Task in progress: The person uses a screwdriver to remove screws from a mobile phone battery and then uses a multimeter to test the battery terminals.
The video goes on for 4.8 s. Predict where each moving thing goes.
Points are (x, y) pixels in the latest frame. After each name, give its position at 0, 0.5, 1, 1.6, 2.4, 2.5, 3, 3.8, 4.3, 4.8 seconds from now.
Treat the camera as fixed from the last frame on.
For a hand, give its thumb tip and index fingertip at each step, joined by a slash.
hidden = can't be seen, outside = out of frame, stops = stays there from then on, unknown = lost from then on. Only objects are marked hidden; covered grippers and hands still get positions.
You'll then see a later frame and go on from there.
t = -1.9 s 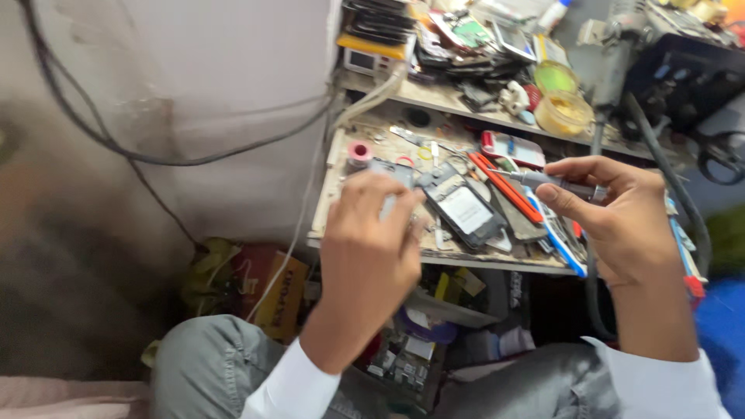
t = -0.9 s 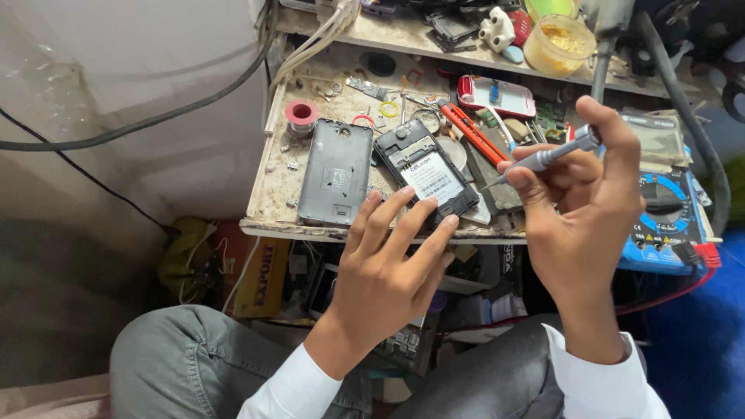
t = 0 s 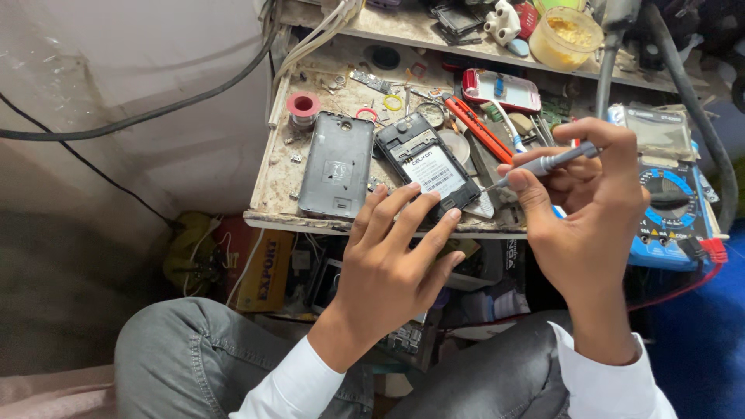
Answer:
grey precision screwdriver: (547, 163) (535, 159) (538, 172) (519, 169) (531, 170) (534, 169) (519, 173) (540, 167) (529, 169) (513, 174)
left hand: (457, 252)/(453, 213) (454, 252)/(452, 215) (455, 250)/(454, 213) (443, 240)/(451, 215) (450, 258)/(443, 194) (447, 261)/(444, 194) (444, 252)/(419, 192) (440, 256)/(442, 190) (443, 264)/(444, 196) (451, 265)/(449, 195)
right hand: (514, 166)/(559, 139) (506, 162)/(536, 156) (507, 170)/(536, 166) (497, 180)/(499, 152) (502, 171)/(528, 170) (505, 163)/(525, 157) (508, 186)/(509, 164) (510, 164)/(539, 164) (507, 175)/(514, 154) (498, 182)/(496, 149)

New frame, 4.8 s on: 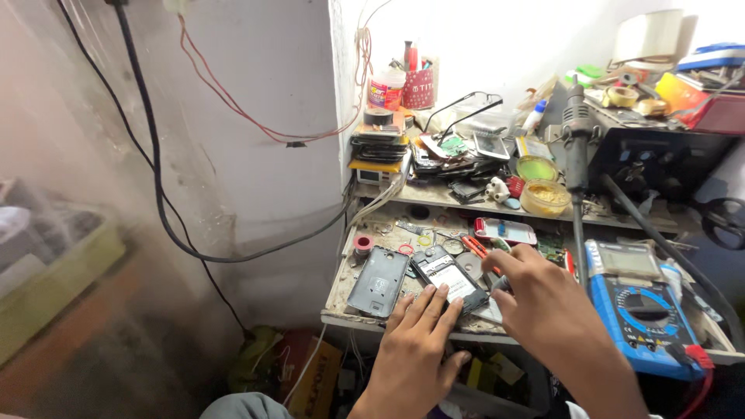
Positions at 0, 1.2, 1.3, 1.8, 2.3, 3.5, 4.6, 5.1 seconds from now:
grey precision screwdriver: (498, 283) (514, 281) (519, 278) (515, 275) (501, 278) (511, 276) (506, 279) (514, 274)
right hand: (487, 289)/(485, 265) (511, 289)/(494, 262) (498, 284)/(512, 274) (504, 287)/(501, 269) (485, 288)/(499, 272) (496, 280)/(505, 272) (507, 294)/(495, 272) (497, 279)/(500, 271)

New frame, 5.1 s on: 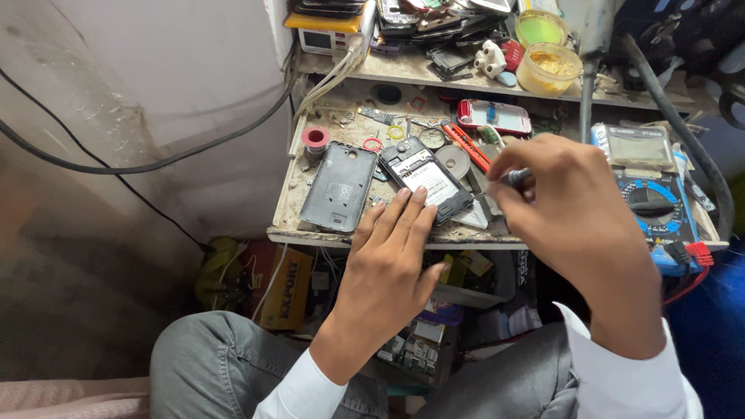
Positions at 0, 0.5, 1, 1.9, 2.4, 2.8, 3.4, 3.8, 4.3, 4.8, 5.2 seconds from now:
grey precision screwdriver: (514, 178) (517, 178) (510, 180) (524, 174) (479, 144) (462, 145) (439, 147) (424, 148) (482, 181) (477, 188) (480, 192)
right hand: (493, 186)/(496, 175) (492, 183)/(505, 171) (481, 189)/(492, 161) (544, 169)/(523, 152) (492, 121)/(463, 159) (394, 140)/(400, 167) (343, 169)/(352, 165) (415, 158)/(412, 136) (461, 192)/(462, 159) (460, 202)/(462, 168) (464, 204)/(469, 174)

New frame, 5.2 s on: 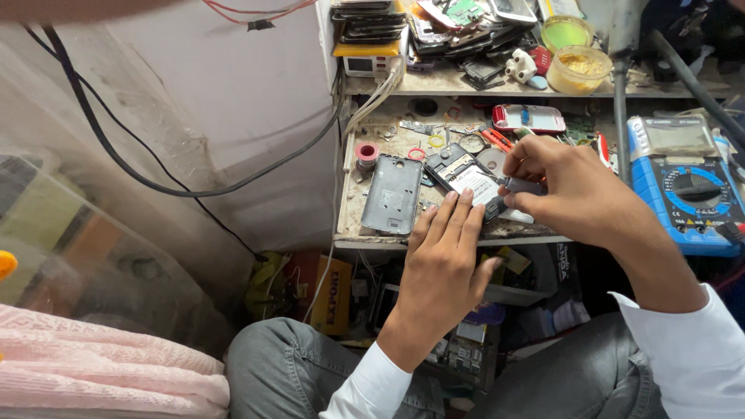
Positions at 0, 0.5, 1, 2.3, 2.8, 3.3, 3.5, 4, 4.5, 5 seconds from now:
grey precision screwdriver: (523, 186) (521, 190) (524, 193) (527, 171) (495, 176) (446, 201) (426, 194) (447, 198) stops
black phone with white label: (468, 183) (468, 183) (468, 183) (468, 183) (468, 183) (468, 183) (468, 183) (463, 177) (487, 154) (424, 246)
left hand: (494, 260)/(476, 203) (491, 262)/(475, 206) (495, 262)/(477, 205) (495, 248)/(479, 212) (480, 262)/(470, 262) (438, 243)/(430, 249) (435, 242)/(426, 247) (445, 243)/(438, 248) (465, 253)/(455, 257) (400, 230)/(426, 200)
right hand: (509, 199)/(511, 171) (509, 200)/(512, 175) (512, 207)/(514, 181) (516, 180)/(519, 153) (498, 186)/(499, 167) (449, 204)/(460, 198) (442, 210)/(444, 201) (463, 207)/(482, 168) (490, 178)/(517, 149) (477, 192)/(486, 182)

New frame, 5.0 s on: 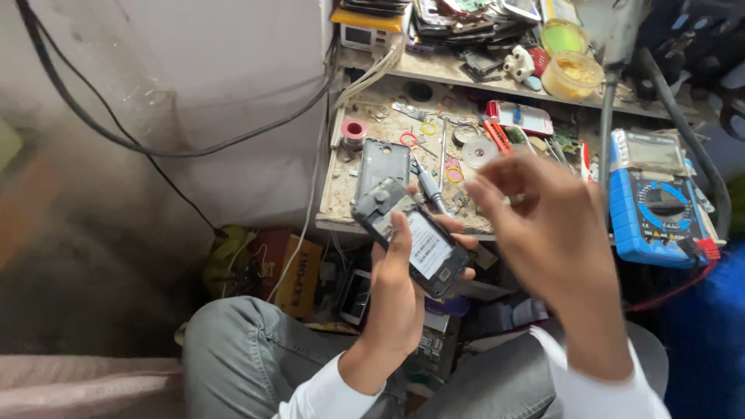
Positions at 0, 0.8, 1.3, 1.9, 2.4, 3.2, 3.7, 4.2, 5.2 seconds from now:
black phone with white label: (412, 237) (421, 239) (419, 239) (413, 246) (414, 247) (428, 256) stops
long metal pry tool: (443, 158) (476, 120) (493, 99) (555, 192) (567, 199) (588, 208) (591, 208) (580, 213) (542, 198)
left hand: (391, 219)/(417, 191) (364, 211)/(445, 201) (366, 209)/(451, 200) (366, 221)/(447, 206) (366, 226)/(446, 214) (388, 237)/(461, 224) (378, 224)/(463, 227) (369, 214)/(460, 220) (380, 220)/(456, 223)
right hand: (473, 187)/(482, 178) (439, 166)/(450, 139) (500, 87)/(490, 85) (502, 196)/(505, 187) (496, 194)/(498, 191) (508, 198)/(516, 193) (507, 197)/(517, 193) (490, 202)/(505, 200) (485, 208)/(489, 212)

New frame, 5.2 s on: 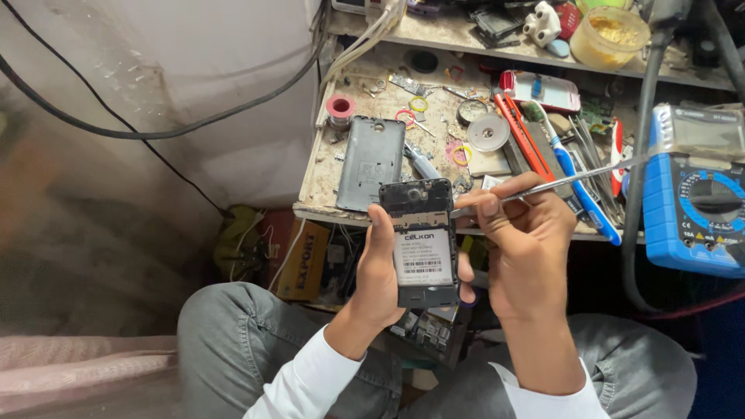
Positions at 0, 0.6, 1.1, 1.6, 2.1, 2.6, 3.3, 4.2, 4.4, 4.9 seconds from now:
black phone with white label: (420, 243) (420, 236) (417, 232) (409, 227) (406, 223) (404, 221) (397, 225) (393, 217) (390, 217) (387, 226)
long metal pry tool: (559, 183) (553, 189) (587, 204) (591, 226) (589, 220) (583, 222) (578, 214) (568, 222) (575, 236) (559, 210)
left hand: (367, 206)/(457, 210) (359, 197)/(462, 220) (354, 195)/(455, 201) (351, 193)/(446, 209) (363, 191)/(439, 207) (358, 191)/(435, 205) (373, 207)/(409, 219) (356, 195)/(413, 209) (354, 200)/(401, 209) (368, 210)/(391, 244)
right hand: (489, 194)/(494, 198) (494, 190)/(490, 194) (490, 196)/(500, 196) (487, 212)/(501, 208) (479, 215)/(492, 210) (475, 221)/(488, 215) (462, 222)/(479, 223) (468, 219)/(485, 224) (464, 222)/(482, 229) (456, 222)/(477, 226)

